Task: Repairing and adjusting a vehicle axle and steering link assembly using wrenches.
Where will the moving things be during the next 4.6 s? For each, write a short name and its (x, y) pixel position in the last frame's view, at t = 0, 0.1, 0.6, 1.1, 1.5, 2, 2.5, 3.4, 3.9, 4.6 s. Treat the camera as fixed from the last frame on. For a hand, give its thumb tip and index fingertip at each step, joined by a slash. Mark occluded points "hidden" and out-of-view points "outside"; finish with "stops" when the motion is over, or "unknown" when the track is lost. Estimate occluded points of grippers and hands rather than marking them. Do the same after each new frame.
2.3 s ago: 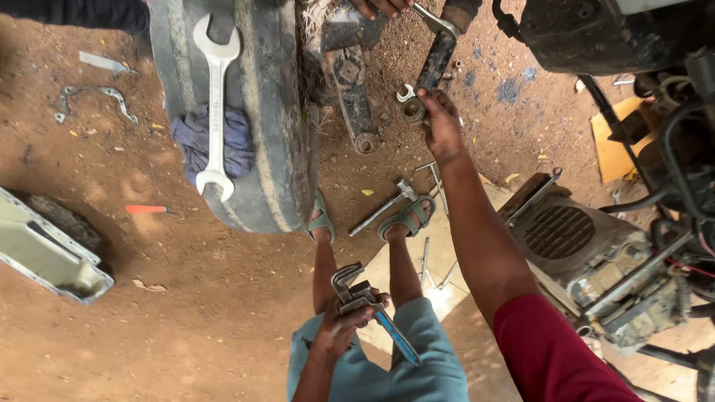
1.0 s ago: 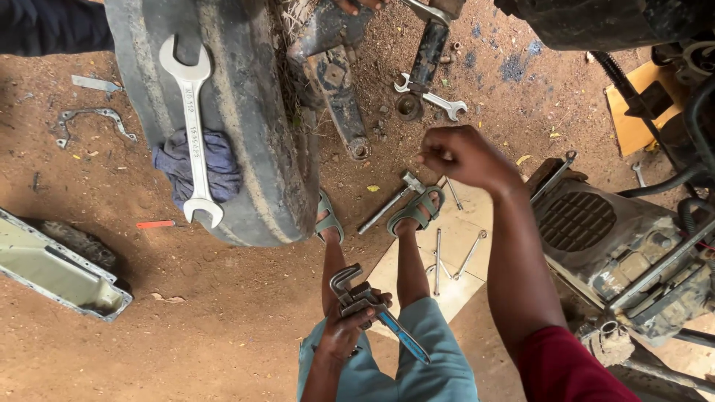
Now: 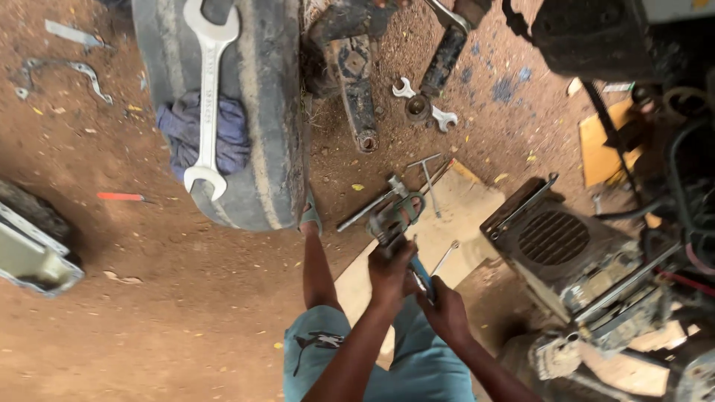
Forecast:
pipe wrench with blue handle: (407, 248) (417, 243) (446, 159) (454, 171) (457, 156) (457, 151) (448, 140) (438, 139) (439, 123) (424, 119)
black steering tie rod with ball joint: (442, 61) (442, 61) (442, 61) (447, 87) (449, 86) (453, 76) (472, 65) (485, 39) (485, 46) (463, 78)
left hand: (412, 247)/(409, 245) (432, 236)/(418, 233) (383, 163)/(402, 165) (389, 120)/(418, 137) (410, 129)/(416, 127) (389, 116)/(421, 109) (398, 110)/(416, 96) (413, 99)/(439, 103) (408, 112)/(425, 114) (400, 147)/(413, 136)
right hand: (414, 295)/(424, 292) (428, 278)/(434, 286) (460, 204)/(481, 225) (452, 200)/(460, 212) (449, 165)/(461, 177) (451, 163)/(461, 173) (449, 150)/(448, 147) (434, 151)/(439, 149) (420, 115)/(418, 120) (410, 119)/(420, 105)

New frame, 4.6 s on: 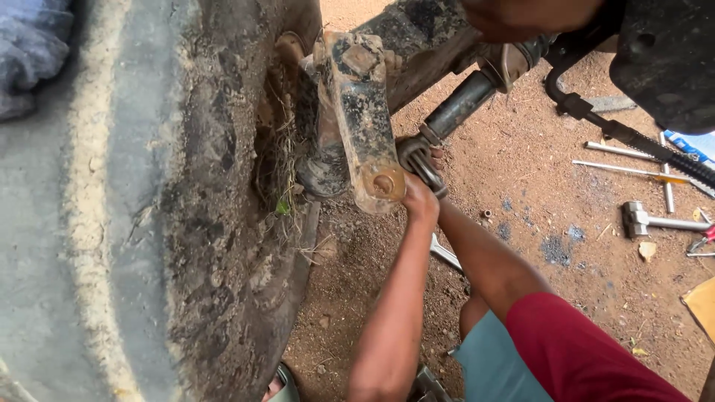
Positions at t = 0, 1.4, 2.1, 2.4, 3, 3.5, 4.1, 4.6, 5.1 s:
pipe wrench with blue handle: (427, 173) (475, 235) (473, 263) (462, 269) (465, 263) (458, 262) (459, 262) (477, 232) (461, 177)
black steering tie rod with ball joint: (460, 106) (487, 94) (490, 93) (477, 91) (485, 82) (490, 87) (486, 89) (482, 84) (475, 77)
left hand: (408, 148)/(422, 144) (466, 150)/(437, 123) (468, 142)/(453, 147) (460, 126)/(442, 128) (471, 124)/(445, 110) (439, 116)/(443, 106) (433, 109)/(445, 111) (439, 122)/(441, 112) (394, 102)/(412, 91)
right hand: (411, 174)/(419, 158) (444, 272)/(455, 289) (455, 290)/(472, 309) (443, 297)/(461, 314) (443, 292)/(459, 307) (438, 295)/(450, 309) (439, 293)/(452, 307) (461, 268)/(471, 288) (454, 214)/(469, 235)

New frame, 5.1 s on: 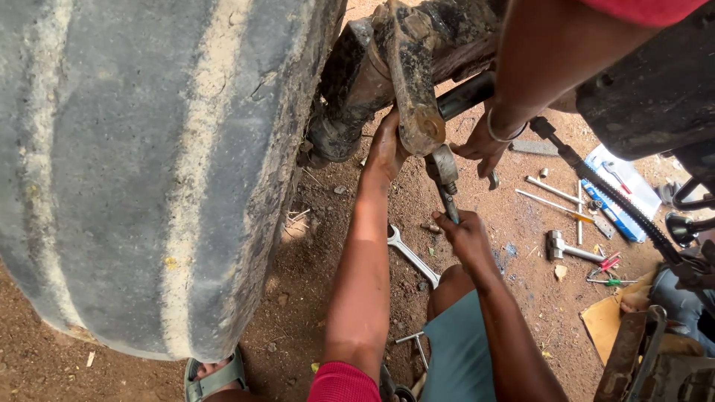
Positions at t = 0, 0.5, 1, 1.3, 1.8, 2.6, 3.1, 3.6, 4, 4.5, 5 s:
pipe wrench with blue handle: (445, 182) (444, 187) (442, 187) (441, 197) (408, 230) (388, 246) (386, 253) (391, 247) (397, 237) (438, 175) (437, 164)
black steering tie rod with ball joint: (465, 96) (467, 93) (473, 96) (408, 101) (408, 101) (408, 101) (408, 101) (408, 101) (408, 101) (408, 101) (475, 70)
left hand: (399, 102)/(410, 96) (401, 105)/(417, 96) (419, 120)/(424, 93) (400, 140)/(417, 146) (424, 197)/(424, 185) (384, 195)/(395, 204) (382, 208)/(387, 211) (382, 204)/(391, 200) (381, 200)/(396, 189) (370, 105)/(388, 105) (389, 89)/(414, 88)
right hand: (434, 215)/(445, 236) (436, 220)/(450, 242) (428, 210)/(435, 228) (420, 223)/(423, 236) (397, 259)/(413, 275) (380, 266)/(396, 274) (377, 273)/(394, 281) (383, 270)/(401, 279) (390, 268)/(404, 281) (423, 202)/(433, 220) (421, 189)/(430, 206)

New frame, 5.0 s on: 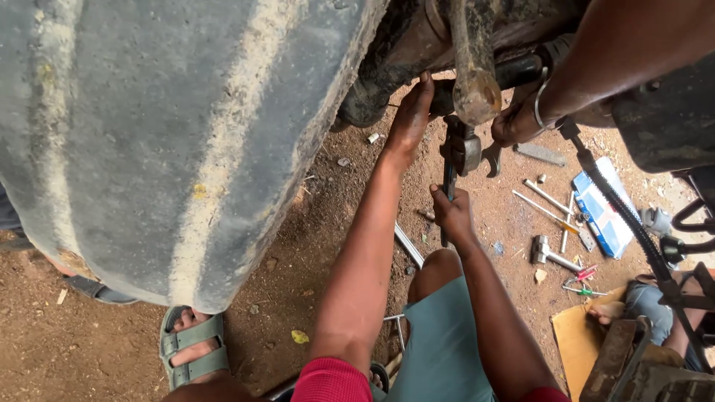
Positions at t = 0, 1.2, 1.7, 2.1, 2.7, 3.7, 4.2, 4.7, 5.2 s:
pipe wrench with blue handle: (452, 163) (441, 156) (427, 197) (389, 236) (381, 245) (414, 220) (456, 190) (486, 193) (526, 155)
black steering tie rod with ball joint: (514, 71) (435, 81) (435, 81) (435, 81) (435, 81) (435, 81) (435, 81) (435, 81) (529, 58)
left hand: (426, 76)/(446, 80) (406, 96)/(413, 93) (445, 179)/(450, 159) (391, 194)/(399, 189) (382, 195)/(388, 204) (358, 157)/(397, 164) (397, 132)/(413, 145) (442, 110)/(453, 103) (510, 68)/(488, 63)
right hand: (433, 186)/(439, 205) (420, 179)/(429, 199) (413, 234)/(425, 247) (384, 257)/(401, 272) (374, 263)/(389, 274) (399, 252)/(412, 271) (429, 225)/(435, 248) (453, 230)/(459, 254) (484, 196)/(490, 223)

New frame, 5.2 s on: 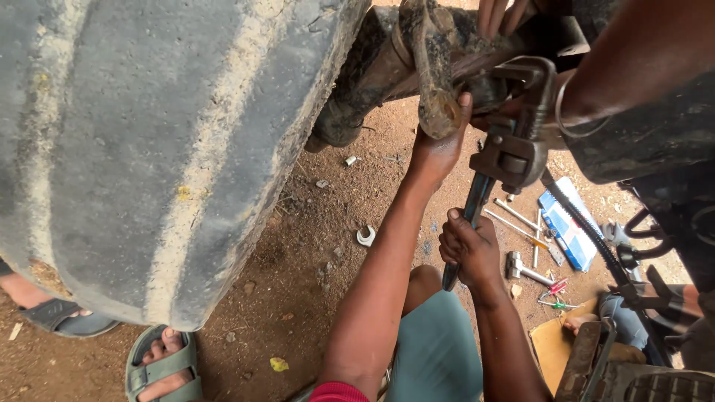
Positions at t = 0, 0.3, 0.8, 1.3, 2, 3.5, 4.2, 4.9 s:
pipe wrench with blue handle: (489, 174) (484, 169) (493, 169) (485, 168) (461, 169) (464, 185) (474, 177) (473, 180)
black steering tie rod with ball joint: (485, 92) (478, 88) (487, 83) (478, 86) (472, 98) (469, 100) (464, 94) (482, 105)
left hand: (470, 99)/(453, 96) (460, 96)/(460, 112) (471, 91)/(460, 71) (462, 96)/(452, 97) (442, 112)/(455, 111) (455, 132)/(450, 115) (454, 118)/(455, 101) (514, 125)/(464, 82)
right hand: (455, 211)/(462, 237) (453, 208)/(459, 230) (460, 205)/(467, 230) (465, 209)/(477, 236) (422, 202)/(430, 222) (440, 225)/(453, 244) (461, 222)/(478, 245) (397, 203)/(400, 220)

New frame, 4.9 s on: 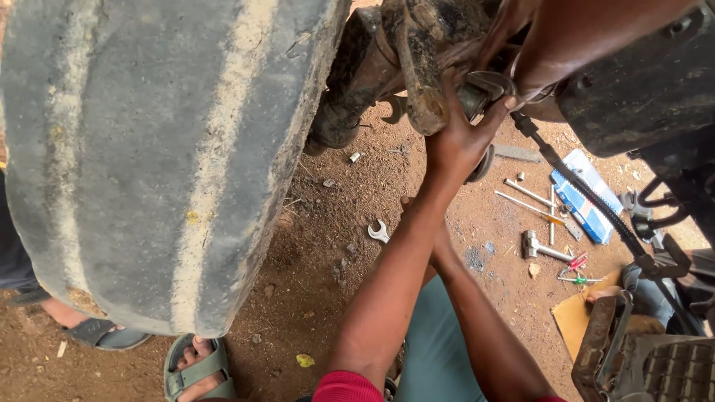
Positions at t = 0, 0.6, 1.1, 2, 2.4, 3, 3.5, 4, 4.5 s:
pipe wrench with blue handle: (478, 168) (448, 174) (445, 177) (466, 215) (489, 193) (540, 172) (552, 158) (538, 177) (530, 194)
black steering tie rod with ball joint: (474, 96) (471, 83) (472, 86) (461, 97) (465, 94) (484, 101) (484, 102) (480, 123) (486, 117)
left hand: (510, 112)/(455, 72) (475, 100)/(456, 92) (456, 99)/(468, 102) (470, 120)/(453, 123) (449, 109)/(453, 104) (450, 110)/(467, 123) (456, 110)/(469, 130) (455, 109)/(463, 117) (470, 92)/(474, 126)
right hand: (403, 200)/(409, 216) (392, 212)/(398, 211) (393, 209)/(397, 221) (437, 251)/(441, 266) (479, 241)/(483, 258) (547, 215)/(548, 236) (568, 191)/(586, 190) (549, 214)/(555, 212) (541, 247)/(575, 265)

